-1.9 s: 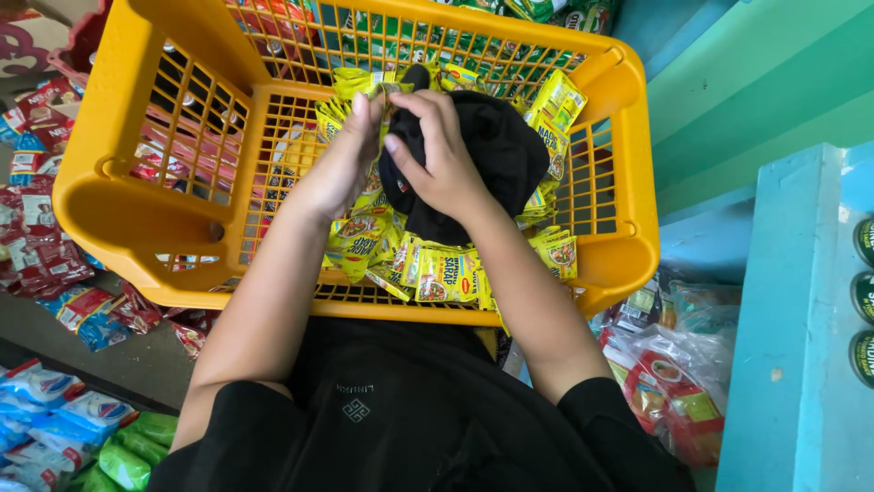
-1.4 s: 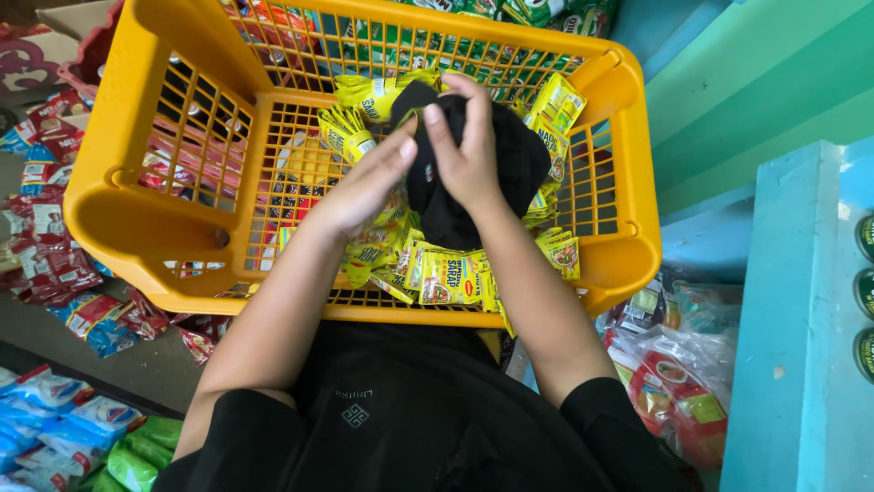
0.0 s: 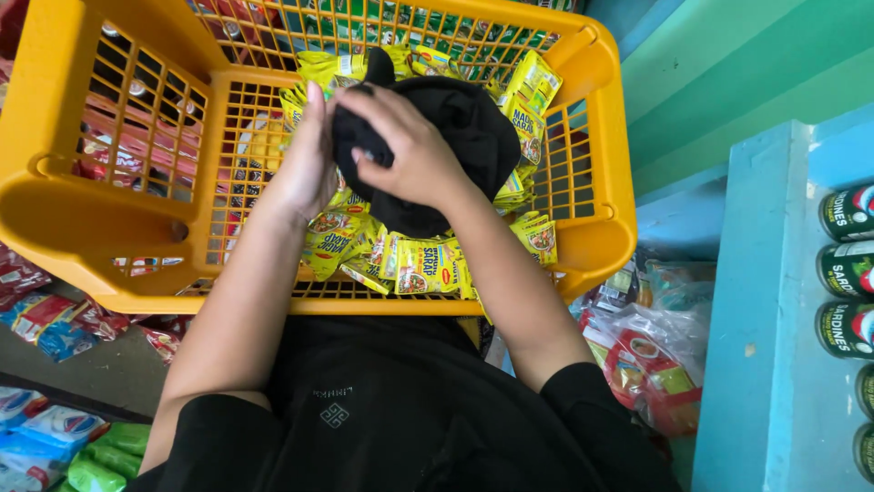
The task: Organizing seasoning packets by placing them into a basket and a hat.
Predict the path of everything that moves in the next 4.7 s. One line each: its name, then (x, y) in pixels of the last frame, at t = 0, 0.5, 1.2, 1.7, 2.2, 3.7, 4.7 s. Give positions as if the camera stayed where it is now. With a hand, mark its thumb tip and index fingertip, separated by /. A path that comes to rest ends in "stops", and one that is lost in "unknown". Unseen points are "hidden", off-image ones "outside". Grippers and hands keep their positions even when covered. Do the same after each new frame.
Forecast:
long strip of yellow seasoning packets: (339, 205) (343, 194) (357, 171) (364, 170) (361, 165) (342, 131) (358, 156)
left hand: (308, 90)/(375, 97) (332, 105)/(373, 92) (367, 120)/(371, 97) (363, 124)/(375, 102) (343, 112)/(369, 101) (291, 112)/(326, 60) (321, 126)/(381, 100)
right hand: (360, 153)/(344, 93) (363, 128)/(369, 77) (386, 104)/(399, 62) (396, 99)/(406, 63) (404, 96)/(415, 59) (378, 132)/(386, 65) (391, 102)/(400, 77)

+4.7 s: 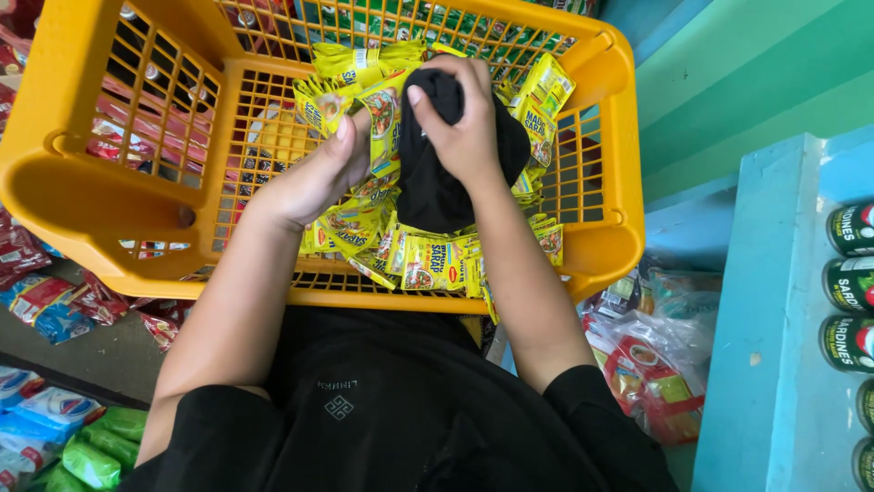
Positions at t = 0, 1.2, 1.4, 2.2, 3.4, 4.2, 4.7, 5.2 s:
long strip of yellow seasoning packets: (377, 150) (355, 142) (360, 135) (370, 145) (357, 138) (365, 140) (371, 138) (361, 127)
left hand: (345, 118)/(402, 96) (328, 84)/(370, 69) (332, 97)/(373, 98) (366, 124)/(388, 95) (368, 123)/(391, 96) (376, 107)/(393, 97) (362, 118)/(390, 92) (344, 108)/(372, 88)
right hand: (412, 98)/(423, 74) (378, 139)/(405, 63) (394, 126)/(424, 62) (394, 118)/(402, 98) (381, 132)/(387, 106) (399, 105)/(409, 85) (400, 111)/(409, 88) (382, 121)/(391, 97)

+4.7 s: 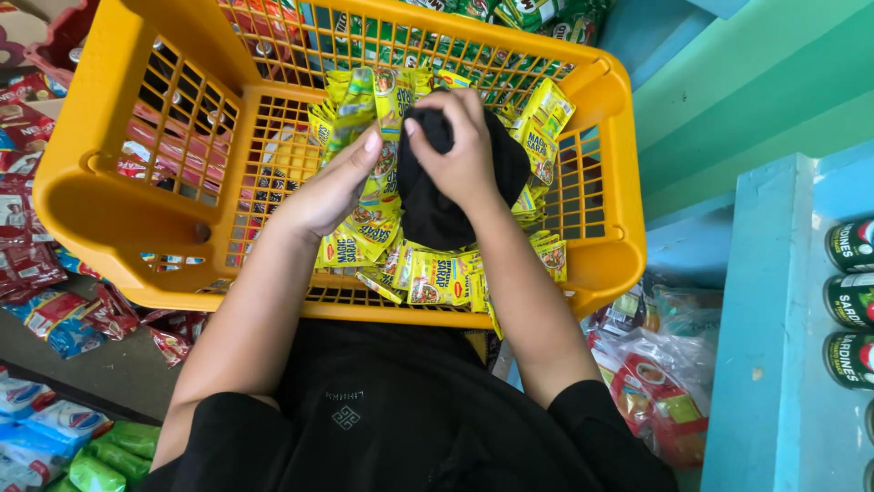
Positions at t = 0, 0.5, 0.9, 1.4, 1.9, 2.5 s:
long strip of yellow seasoning packets: (381, 157) (371, 147) (366, 144) (379, 146) (389, 172) (382, 153)
left hand: (373, 138)/(399, 114) (356, 130)/(382, 110) (350, 124)/(386, 111) (352, 120)/(392, 107) (378, 158)/(402, 128) (370, 130)/(375, 112)
right hand: (409, 131)/(417, 110) (392, 141)/(400, 119) (377, 157)/(385, 114) (412, 150)/(424, 79) (430, 128)/(456, 76) (404, 144)/(417, 87)

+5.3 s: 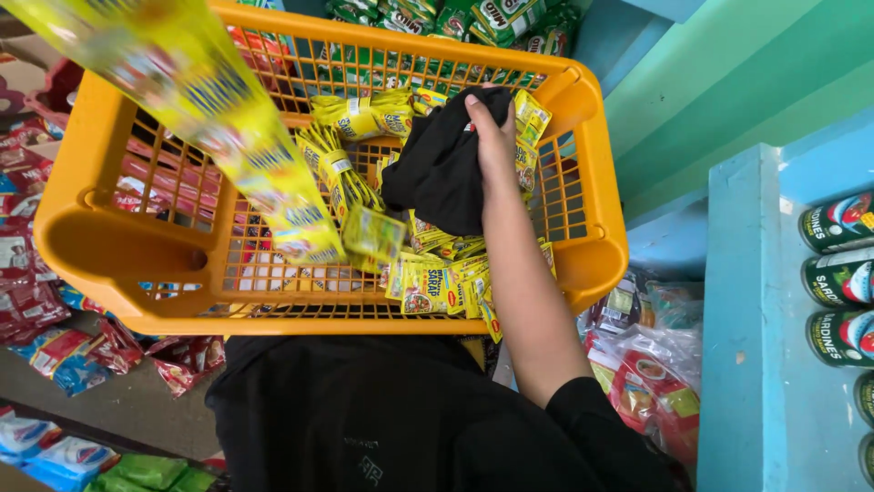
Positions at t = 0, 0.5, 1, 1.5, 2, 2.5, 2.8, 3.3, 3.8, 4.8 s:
black cloth hat: (445, 161) (445, 162) (445, 160) (458, 171) (442, 171) (443, 189) (435, 187) (442, 186) stops
long strip of yellow seasoning packets: hidden hidden (336, 101) (390, 139) (352, 124) (358, 143) (351, 152) (362, 137) (379, 138) (371, 120)
right hand: (474, 104)/(483, 89) (463, 92)/(498, 86) (471, 97)/(489, 84) (478, 113)/(499, 89) (470, 120)/(491, 93) (394, 154)/(403, 111) (404, 134)/(426, 101) (411, 137)/(418, 105) (407, 144)/(417, 109) (409, 142)/(436, 86)

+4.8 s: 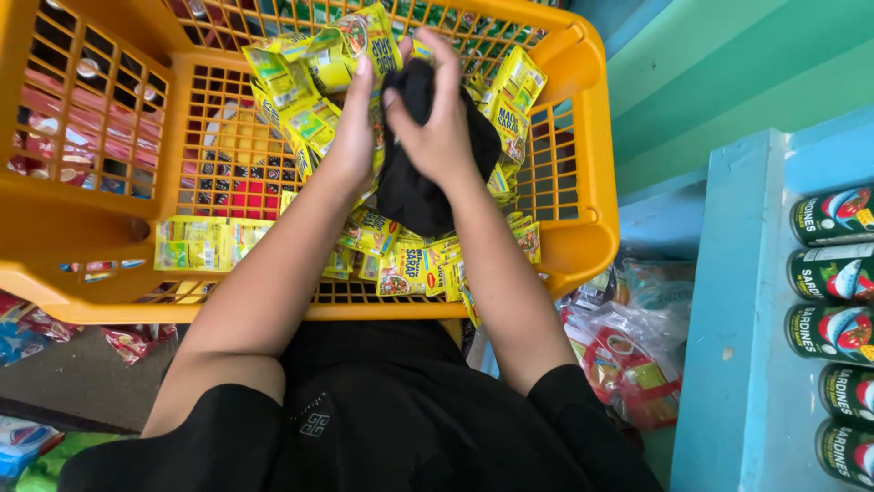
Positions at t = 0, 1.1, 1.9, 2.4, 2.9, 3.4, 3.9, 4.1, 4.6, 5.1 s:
long strip of yellow seasoning packets: (348, 71) (329, 64) (344, 62) (339, 56) (338, 58) (340, 55) (346, 64) stops
left hand: (361, 66)/(394, 54) (309, 49)/(367, 34) (343, 54)/(394, 35) (327, 47)/(385, 26) (315, 44)/(380, 28) (322, 43)/(378, 26) (330, 53)/(380, 40) (355, 68)/(387, 49) (360, 70)/(399, 56) (355, 64)/(403, 49)
right hand: (392, 99)/(425, 34) (353, 138)/(355, 81) (387, 106)/(403, 59) (380, 119)/(391, 62) (370, 130)/(387, 57) (370, 126)/(380, 64) (365, 136)/(372, 81) (386, 107)/(403, 61) (390, 104)/(406, 60) (394, 105)/(431, 42)

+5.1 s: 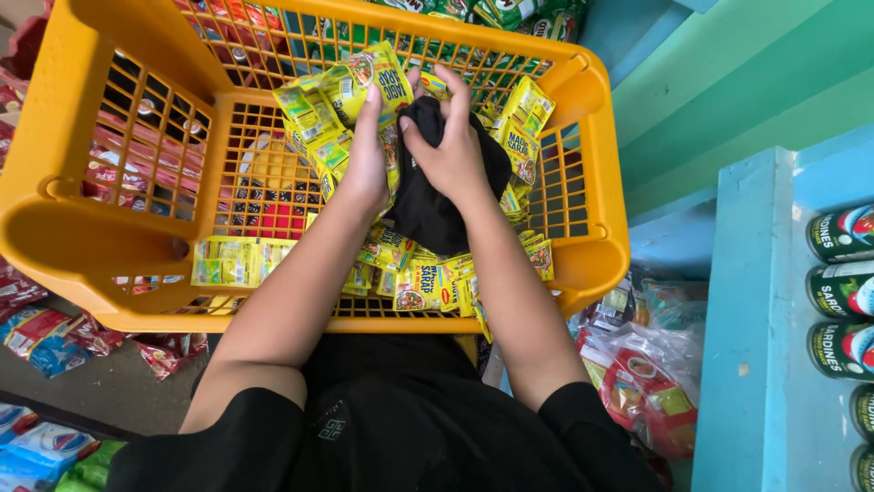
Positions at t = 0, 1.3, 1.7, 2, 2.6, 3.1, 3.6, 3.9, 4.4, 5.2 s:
long strip of yellow seasoning packets: (369, 93) (366, 92) (361, 90) (362, 85) (350, 80) (372, 109) (376, 102) stops
left hand: (370, 91)/(416, 76) (363, 88)/(407, 67) (353, 86)/(402, 68) (342, 83)/(398, 62) (324, 72)/(387, 52) (391, 98)/(412, 96) (365, 88)/(417, 85) (358, 80)/(407, 70) (366, 85)/(409, 76) (358, 83)/(390, 60)
right hand: (407, 128)/(441, 69) (393, 139)/(409, 84) (384, 152)/(396, 93) (388, 150)/(409, 93) (381, 156)/(397, 85) (424, 117)/(458, 72) (403, 128)/(413, 108) (384, 155)/(391, 132) (382, 153)/(392, 136) (400, 135)/(416, 121)

